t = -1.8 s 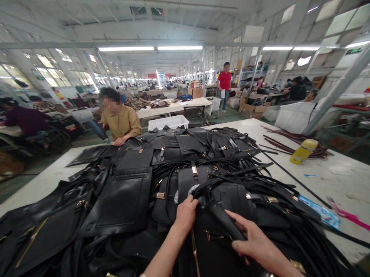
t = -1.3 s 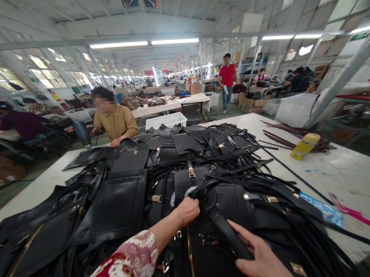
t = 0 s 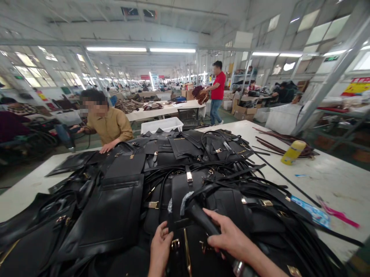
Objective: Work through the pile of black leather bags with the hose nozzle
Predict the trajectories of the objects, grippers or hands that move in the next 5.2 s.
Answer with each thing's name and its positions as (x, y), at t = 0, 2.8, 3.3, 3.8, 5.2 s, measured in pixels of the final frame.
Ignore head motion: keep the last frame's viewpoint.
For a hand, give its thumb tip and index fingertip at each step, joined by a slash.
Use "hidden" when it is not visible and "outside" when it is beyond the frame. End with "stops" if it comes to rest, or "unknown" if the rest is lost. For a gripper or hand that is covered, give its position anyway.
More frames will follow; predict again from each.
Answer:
black hose nozzle: (202, 219) (263, 259) (226, 219) (234, 201) (179, 236)
black leather bag: (202, 248) (192, 226) (198, 229) (205, 233) (212, 260)
left hand: (172, 231)/(168, 222) (217, 249)/(227, 254) unknown
right hand: (211, 242)/(201, 210) outside/(260, 246) (230, 233)/(220, 204) (239, 214)/(231, 188) (189, 269)/(181, 223)

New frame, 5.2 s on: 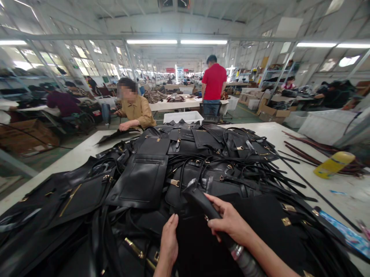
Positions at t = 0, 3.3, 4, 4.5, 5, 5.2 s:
black hose nozzle: (203, 203) hidden (281, 195) (305, 201) (294, 247) (296, 256)
black leather bag: (223, 239) (119, 173) stops

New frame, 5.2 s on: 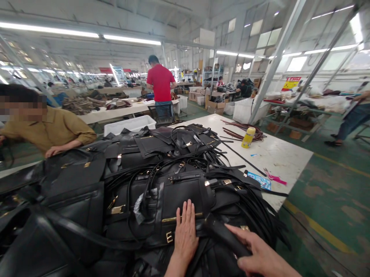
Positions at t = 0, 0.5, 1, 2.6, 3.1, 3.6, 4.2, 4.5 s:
black hose nozzle: (225, 235) (221, 213) (211, 242) (181, 184) (170, 184) (235, 191) (234, 233) (225, 243)
black leather bag: (182, 204) (188, 207) hidden hidden (194, 223) (186, 222) (177, 220) (177, 220)
left hand: (195, 229)/(195, 206) (198, 231)/(203, 209) unknown
right hand: (241, 263)/(222, 223) (228, 237)/(222, 205) (230, 270)/(207, 230) (179, 190)/(177, 183) (167, 186)/(167, 184) (238, 206)/(236, 181) (248, 262)/(231, 221) (236, 270)/(221, 230)

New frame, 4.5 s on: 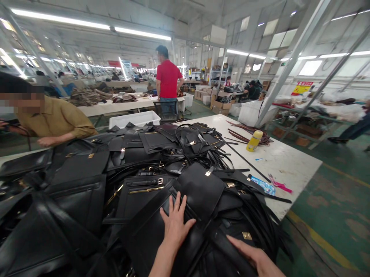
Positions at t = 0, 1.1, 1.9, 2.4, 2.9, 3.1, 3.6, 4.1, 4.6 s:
black hose nozzle: (228, 250) (181, 202) (182, 205) (179, 196) (191, 209) (170, 238) outside (132, 260) outside
black leather bag: (176, 219) (173, 223) (176, 224) (179, 230) (178, 241) (173, 254) (183, 240) (188, 254) (187, 257)
left hand: (190, 220)/(186, 196) (197, 245)/(199, 222) (170, 195)/(174, 191) (174, 199)/(179, 194) (116, 270)/(124, 253) (114, 272)/(118, 273) outside outside outside
right hand: outside/(223, 236) (183, 212)/(179, 194) (187, 222)/(182, 193) (185, 214)/(182, 189) (194, 231)/(192, 198) (180, 272)/(171, 223) outside outside/(132, 244) outside

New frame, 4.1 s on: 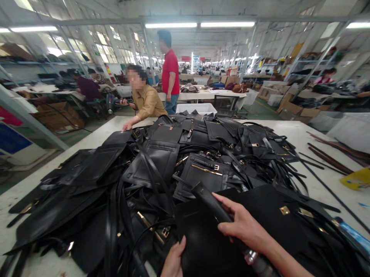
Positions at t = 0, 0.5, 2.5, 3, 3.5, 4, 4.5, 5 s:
black hose nozzle: (213, 205) (233, 243) hidden hidden (246, 228) (246, 217) (248, 192) (239, 180)
black leather bag: (234, 235) (235, 236) hidden (107, 168) stops
black leather bag: (202, 177) (202, 177) (202, 177) (202, 177) (205, 183) (203, 181) (214, 190) (228, 202)
right hand: (221, 230)/(211, 195) outside/(230, 233) unknown

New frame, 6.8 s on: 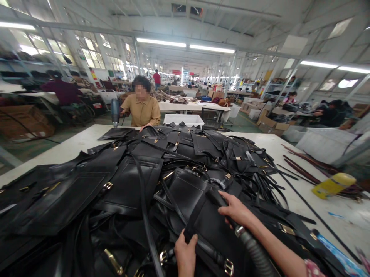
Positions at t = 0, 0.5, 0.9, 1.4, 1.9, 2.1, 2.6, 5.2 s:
black hose nozzle: (220, 200) (234, 194) (258, 203) (277, 227) (336, 244) (328, 256) (274, 259) (197, 227)
black leather bag: (217, 231) (215, 235) (217, 227) (221, 231) (217, 190) (204, 199) (201, 211) hidden
left hand: (196, 235)/(193, 228) (187, 240)/(184, 234) (198, 212)/(195, 208) (217, 207)/(214, 203) (231, 183)/(232, 165) (227, 237)/(241, 225) (223, 253)/(234, 239) unknown
right hand: (217, 205)/(216, 192) (239, 207)/(233, 187) (260, 216)/(258, 193) (281, 243)/(270, 216) (345, 265)/(339, 235) outside/(330, 246) outside/(273, 244) (205, 249)/(197, 220)

